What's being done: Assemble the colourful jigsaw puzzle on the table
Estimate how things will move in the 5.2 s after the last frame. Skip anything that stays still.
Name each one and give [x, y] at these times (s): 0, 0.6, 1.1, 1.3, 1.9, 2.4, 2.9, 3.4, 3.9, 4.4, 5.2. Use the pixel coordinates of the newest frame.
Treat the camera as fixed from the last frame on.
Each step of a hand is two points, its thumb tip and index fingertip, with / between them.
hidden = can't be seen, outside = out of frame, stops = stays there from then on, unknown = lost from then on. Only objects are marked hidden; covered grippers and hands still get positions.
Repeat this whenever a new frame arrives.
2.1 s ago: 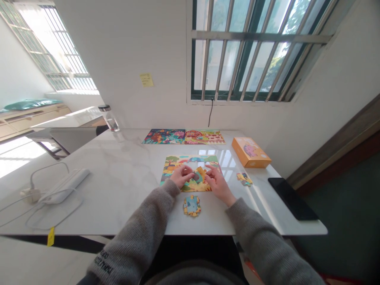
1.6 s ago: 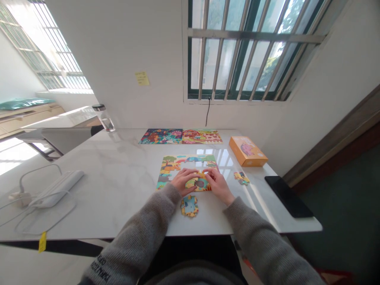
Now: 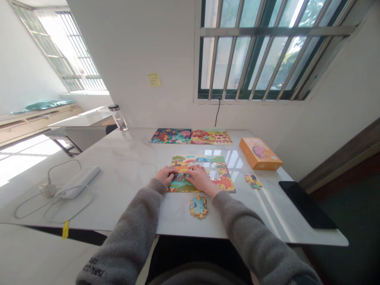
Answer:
light blue and yellow jigsaw piece: [199, 207] [199, 207] [199, 207] [199, 207] [199, 207] [199, 207] [199, 205] [203, 191] [205, 188] [204, 188] [210, 170]
left hand: [172, 174]/[178, 175] [179, 179]/[182, 174] [179, 179]/[182, 173] [179, 178]/[182, 173] [179, 178]/[182, 174] [179, 178]/[182, 174] [179, 177]/[181, 174] [188, 180]/[191, 176] [202, 198]/[203, 186] [202, 196]/[201, 185] [194, 184]/[197, 181]
right hand: [186, 178]/[184, 174] [187, 178]/[182, 174] [188, 179]/[181, 175] [187, 181]/[181, 176] [186, 183]/[181, 177] [198, 196]/[194, 192] [203, 215]/[197, 204] [207, 200]/[204, 185] [209, 196]/[207, 180] [210, 196]/[205, 185] [215, 177]/[210, 172]

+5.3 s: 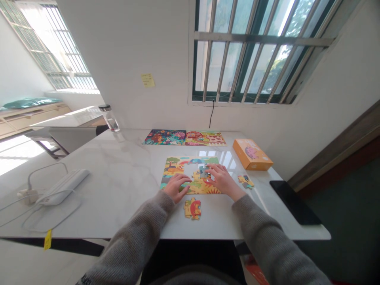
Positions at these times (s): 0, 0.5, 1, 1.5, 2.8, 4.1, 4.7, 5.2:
red lion jigsaw piece: [192, 209] [192, 209] [192, 209] [192, 209] [192, 209] [193, 208] [194, 208] [210, 185]
left hand: [188, 186]/[191, 183] [197, 169]/[201, 164] [198, 171]/[201, 169] [198, 174]/[201, 168] [200, 175]/[203, 170] [197, 178]/[200, 175] [197, 177]/[199, 174] [206, 175]/[205, 175]
right hand: [209, 178]/[205, 173] [213, 177]/[208, 173] [212, 172]/[207, 166] [209, 170]/[205, 166] [210, 170]/[206, 166] [199, 213]/[195, 206] [201, 214]/[196, 203] [212, 188]/[211, 179]

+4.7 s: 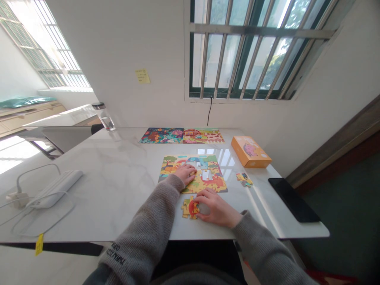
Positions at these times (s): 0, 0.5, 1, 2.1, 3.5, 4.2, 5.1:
red lion jigsaw piece: [191, 207] [207, 184] [208, 179] [208, 174] [206, 176] [207, 177] [207, 178]
left hand: [194, 176]/[197, 173] [203, 174]/[202, 174] [206, 175]/[207, 172] [204, 178]/[204, 173] [199, 177]/[202, 176] [201, 181]/[205, 175] [202, 182]/[204, 177]
right hand: [199, 214]/[193, 203] [209, 188]/[208, 178] [213, 182]/[213, 171] [215, 174]/[213, 163] [210, 178]/[205, 175] [214, 176]/[208, 174] [236, 176]/[237, 168]

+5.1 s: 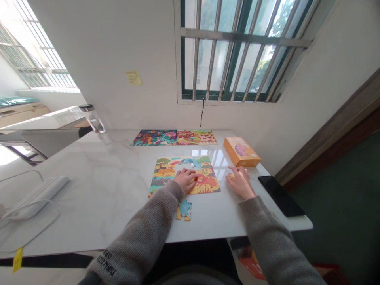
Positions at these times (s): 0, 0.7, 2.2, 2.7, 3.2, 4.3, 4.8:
yellow and dark blue jigsaw piece: hidden [230, 174] [207, 184] [205, 186] [188, 178] [180, 177] [180, 178]
left hand: [195, 183]/[198, 178] [195, 182]/[198, 178] [197, 187]/[199, 174] [193, 188]/[195, 178] [169, 177]/[171, 177] [177, 181]/[177, 176] [176, 180]/[178, 177]
right hand: [228, 175]/[229, 168] [229, 176]/[230, 168] [205, 187]/[202, 177] [204, 189]/[200, 183] [192, 183]/[188, 177] [185, 180]/[180, 179] [186, 185]/[181, 181]

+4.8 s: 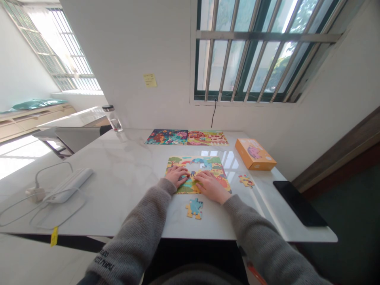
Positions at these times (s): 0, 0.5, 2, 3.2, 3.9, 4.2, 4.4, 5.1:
blue elephant jigsaw piece: [194, 208] [195, 207] [199, 189] [206, 179] [201, 166] [199, 165] [199, 165] [202, 164]
left hand: [187, 178]/[189, 176] [186, 178]/[189, 176] [198, 183]/[196, 183] [191, 182]/[194, 181] [192, 184]/[194, 183] [193, 179]/[194, 176] [196, 175]/[196, 169] [196, 178]/[198, 172]
right hand: [197, 184]/[193, 180] [197, 217]/[196, 199] [205, 199]/[201, 187] [212, 187]/[207, 181] [204, 170]/[200, 167] [205, 170]/[201, 168] [205, 170]/[201, 168] [209, 169]/[205, 163]

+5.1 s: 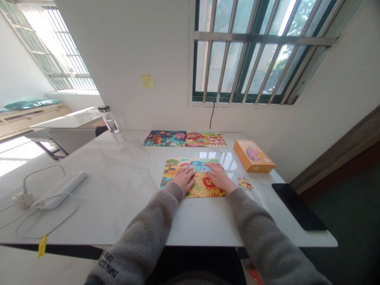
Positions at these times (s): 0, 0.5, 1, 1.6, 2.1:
yellow and pink patterned jigsaw piece: [245, 184] [242, 181] [240, 179] [214, 178] [202, 180]
right hand: [208, 172]/[204, 166] [237, 179]/[242, 173] [237, 180]/[238, 173] [216, 176]/[215, 168] [203, 177]/[201, 170]

